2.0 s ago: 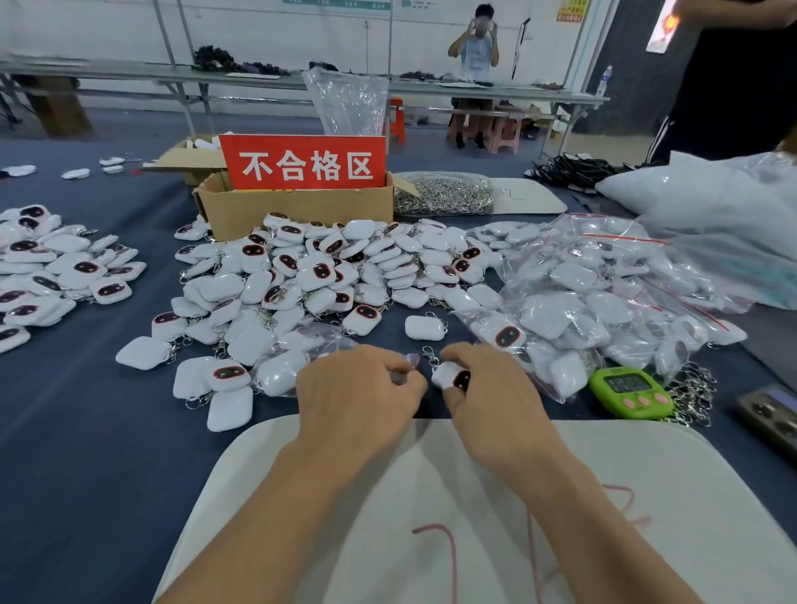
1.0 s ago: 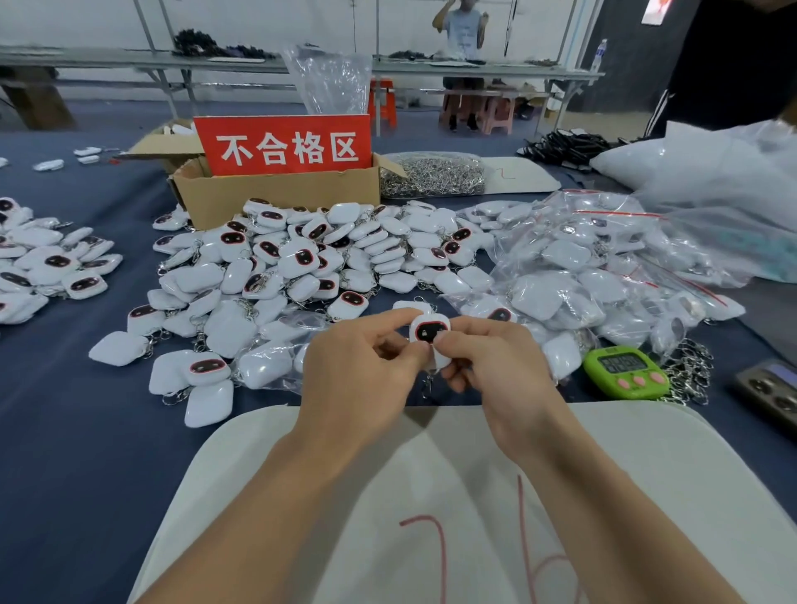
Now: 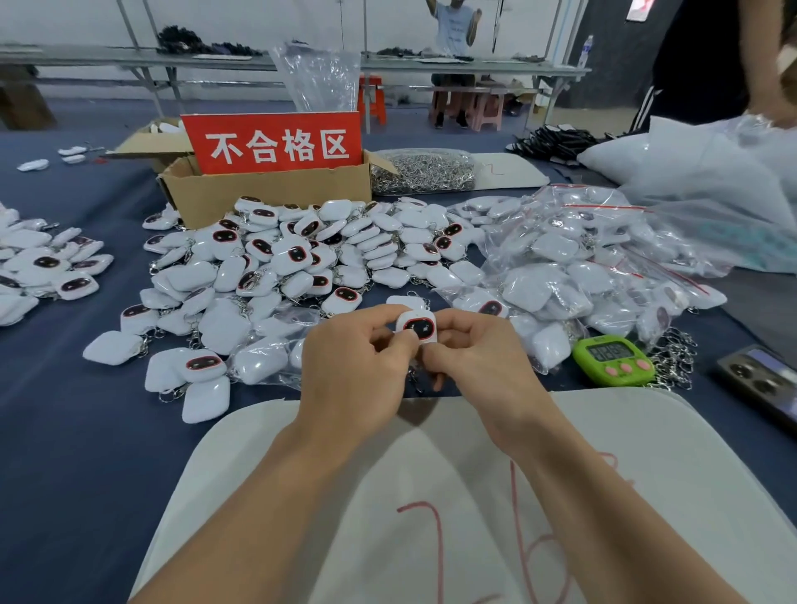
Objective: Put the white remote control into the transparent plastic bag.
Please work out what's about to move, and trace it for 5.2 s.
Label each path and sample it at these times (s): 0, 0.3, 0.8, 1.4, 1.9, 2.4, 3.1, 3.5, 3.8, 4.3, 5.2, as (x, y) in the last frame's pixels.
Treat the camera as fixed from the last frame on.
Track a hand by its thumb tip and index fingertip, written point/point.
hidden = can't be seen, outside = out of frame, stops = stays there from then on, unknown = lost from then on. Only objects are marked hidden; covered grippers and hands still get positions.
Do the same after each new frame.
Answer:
white keychain remote control: (416, 328) (418, 329) (430, 318) (415, 309) (415, 316) (430, 313) hidden hidden hidden hidden hidden
white keychain remote control: (405, 303) (405, 303) (405, 303) (405, 303) (405, 303) (405, 303) (405, 303) (405, 303) (402, 327) (423, 338) (408, 323)
transparent plastic zip bag: (274, 349) (274, 349) (274, 349) (274, 349) (274, 349) (278, 347) (280, 346) (295, 346) (293, 345) (284, 348) (276, 350)
left hand: (416, 326)/(429, 304) (415, 328)/(425, 305) (417, 324)/(419, 284) (406, 310)/(415, 300) (406, 306)/(422, 307) (382, 323)/(392, 307) (370, 316)/(387, 285) (391, 362)/(411, 349) (373, 347)/(393, 331) (396, 341)/(401, 327) (403, 315)/(429, 307)
right hand: (419, 358)/(401, 338) (420, 361)/(404, 344) (440, 328)/(438, 307) (431, 347)/(429, 269) (435, 303)/(426, 346) (449, 305)/(442, 342) (402, 368)/(357, 344) (413, 342)/(392, 292) (420, 351)/(401, 323) (450, 320)/(423, 317) (426, 323)/(414, 319)

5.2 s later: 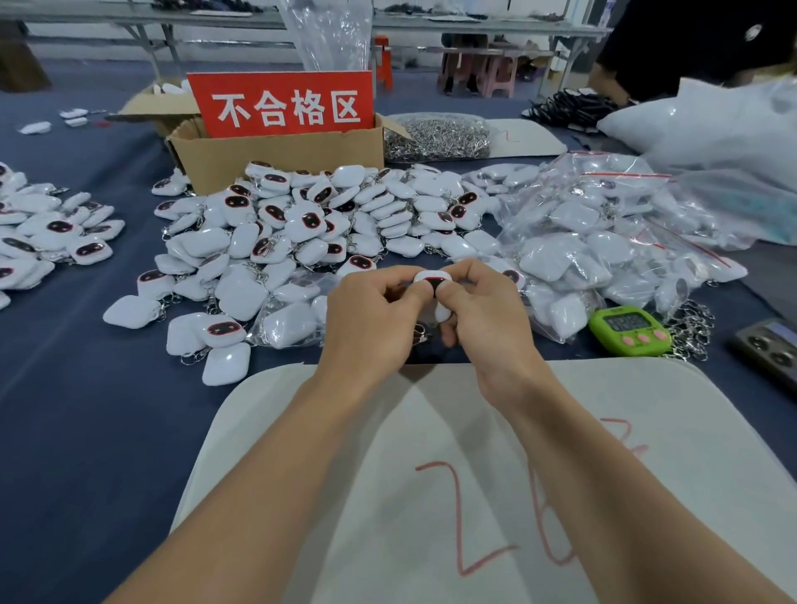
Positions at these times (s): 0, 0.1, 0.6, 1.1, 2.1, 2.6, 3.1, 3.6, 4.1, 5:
white keychain remote control: (432, 286) (431, 281) (430, 275) (436, 280) (439, 282) (433, 277) (455, 268) (405, 284) hidden hidden
transparent plastic zip bag: (299, 318) (299, 318) (299, 318) (299, 318) (299, 318) (299, 318) (316, 300) (304, 307) (393, 316) (405, 329)
left hand: (422, 282)/(449, 273) (422, 275)/(447, 268) (418, 271)/(443, 263) (426, 285)/(441, 263) (418, 297)/(433, 255) (432, 286)/(416, 308) (406, 322)/(418, 295) (383, 266)/(402, 253) (341, 241)/(359, 218) (282, 289)/(306, 256)
right hand: (444, 291)/(432, 286) (442, 286)/(430, 281) (426, 310)/(418, 283) (436, 311)/(430, 281) (440, 286)/(441, 271) (444, 273)/(439, 278) (468, 260)/(470, 289) (426, 311)/(396, 290) (457, 294)/(452, 319) (403, 271)/(356, 256)

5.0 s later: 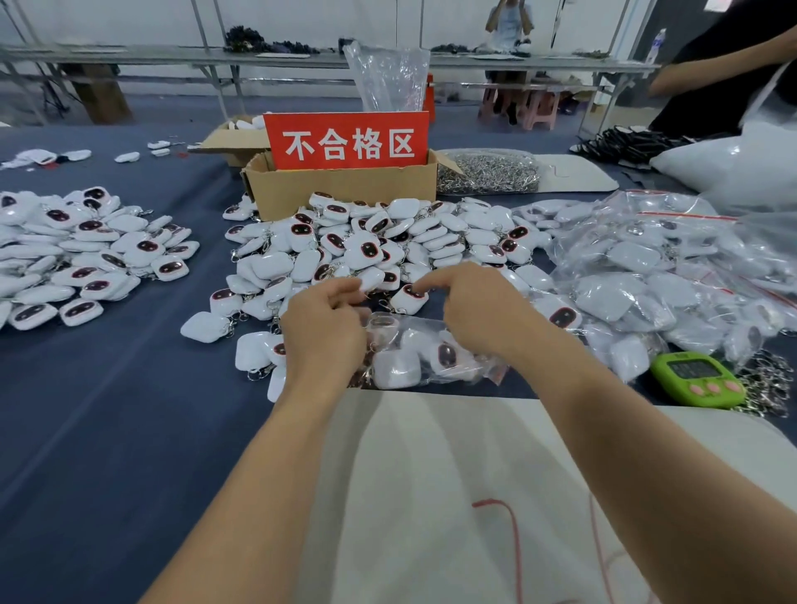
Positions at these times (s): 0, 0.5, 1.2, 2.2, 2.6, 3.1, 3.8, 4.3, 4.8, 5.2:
white keychain remote control: (408, 299) (438, 305) (490, 324) (491, 308) (483, 312) (486, 312) (490, 309) (480, 302) (505, 294) (526, 340)
transparent plastic zip bag: (426, 355) (426, 355) (426, 355) (426, 355) (426, 355) (426, 355) (426, 355) (426, 355) (426, 355) (411, 339)
left hand: (340, 314)/(365, 285) (319, 286)/(339, 269) (459, 312)/(468, 328) (477, 303)/(490, 283) (473, 307)/(480, 295) (476, 307)/(474, 296) (475, 318)/(481, 279) (455, 304)/(472, 288) (433, 278)/(456, 300) (515, 352)/(470, 374)
right hand: (457, 303)/(411, 286) (449, 304)/(437, 296) (503, 296)/(499, 316) (486, 315)/(482, 307) (481, 317)/(479, 311) (486, 333)/(476, 306) (497, 318)/(484, 301) (489, 323)/(480, 272) (516, 301)/(533, 334) (528, 334)/(561, 356)

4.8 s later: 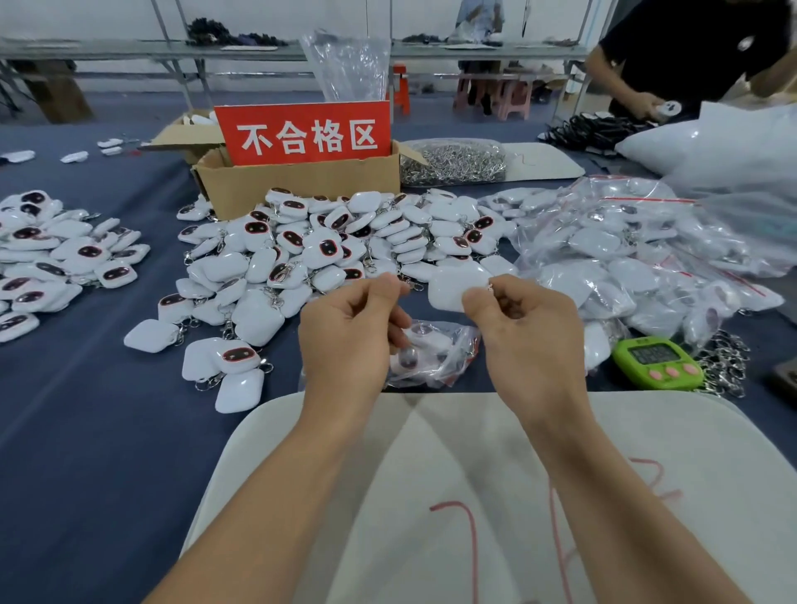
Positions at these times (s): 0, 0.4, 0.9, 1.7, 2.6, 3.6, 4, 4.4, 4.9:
white keychain remote control: (457, 288) (481, 333) (463, 327) hidden hidden hidden hidden hidden hidden
white keychain remote control: (259, 323) (259, 323) (259, 323) (259, 323) (259, 323) hidden hidden (401, 329) (449, 311)
transparent plastic zip bag: (421, 354) (374, 341) (361, 341) (366, 340) (385, 349) (384, 354) (387, 353) (403, 381) (403, 381)
left hand: (386, 273)/(410, 295) (473, 347)/(430, 372) (445, 316)/(453, 334) (435, 324)/(415, 360) (383, 331)/(377, 323) (291, 326)/(281, 275) (272, 298)/(276, 260) (396, 301)/(390, 269) (439, 307)/(438, 296)
right hand: (473, 294)/(491, 327) (486, 327)/(520, 349) (453, 330)/(446, 319) (451, 348)/(455, 363) (427, 361)/(397, 340) (462, 336)/(440, 342) (463, 327)/(442, 333) (394, 353)/(384, 287) (426, 321)/(444, 308)

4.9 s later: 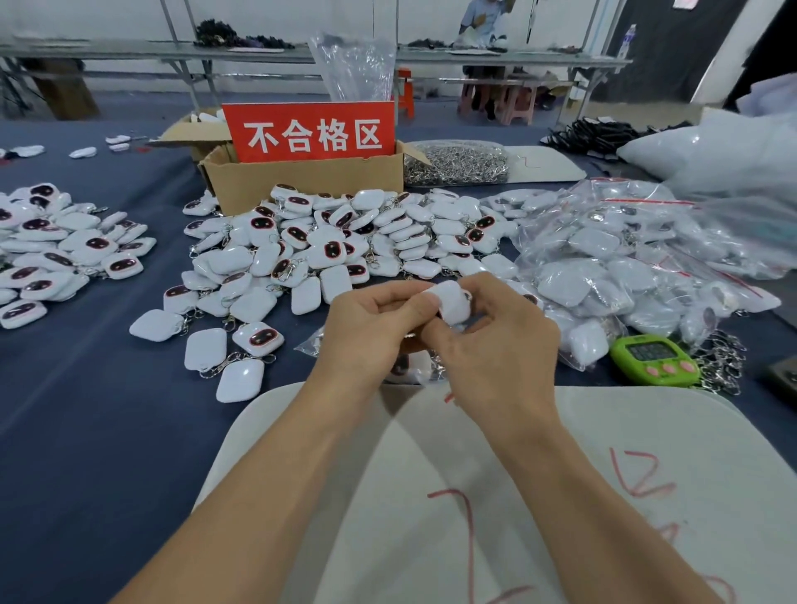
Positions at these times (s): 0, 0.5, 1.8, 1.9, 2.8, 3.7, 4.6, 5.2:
white keychain remote control: (448, 303) (430, 319) (434, 307) (434, 306) (433, 307) (488, 284) hidden hidden
transparent plastic zip bag: (406, 361) (406, 361) (406, 361) (406, 361) (406, 361) (401, 335) (391, 339) (378, 348)
left hand: (439, 299)/(437, 290) (416, 318)/(430, 290) (428, 301)/(432, 292) (427, 302)/(433, 291) (422, 310)/(421, 286) (481, 377)/(456, 352) (297, 266)/(308, 247) (282, 321)/(297, 305)
right hand: (425, 313)/(443, 301) (427, 317)/(425, 326) (432, 328)/(423, 314) (435, 321)/(424, 309) (447, 310)/(450, 304) (492, 289)/(490, 291) (498, 347)/(473, 353) (476, 351)/(445, 358)

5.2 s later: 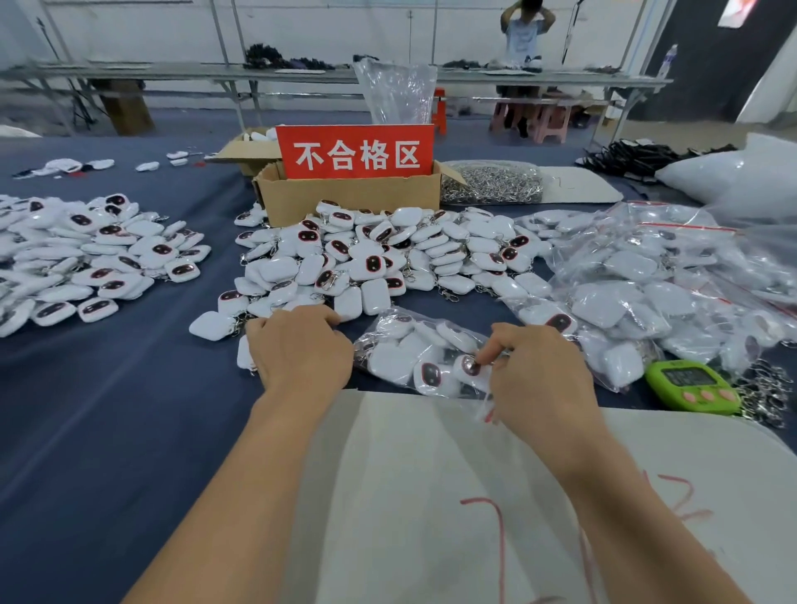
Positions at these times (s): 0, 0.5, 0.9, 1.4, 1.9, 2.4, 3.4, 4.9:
white keychain remote control: (347, 303) (347, 303) (346, 288) (485, 343) (497, 324) (476, 336) (471, 331) (474, 327)
transparent plastic zip bag: (423, 357) (433, 355) (434, 354) (454, 369) stops
left hand: (325, 328)/(339, 314) (341, 326)/(344, 301) (321, 284)/(334, 262) (469, 331)/(468, 311) (418, 297)/(422, 279) (469, 327)/(475, 309) (476, 322)/(468, 316) (469, 322)/(471, 305)
right hand: (510, 366)/(480, 372) (515, 355)/(479, 360) (518, 347)/(480, 345) (463, 339)/(455, 298) (501, 322)/(494, 310) (480, 344)/(467, 326) (473, 360)/(460, 324) (490, 329)/(478, 297)

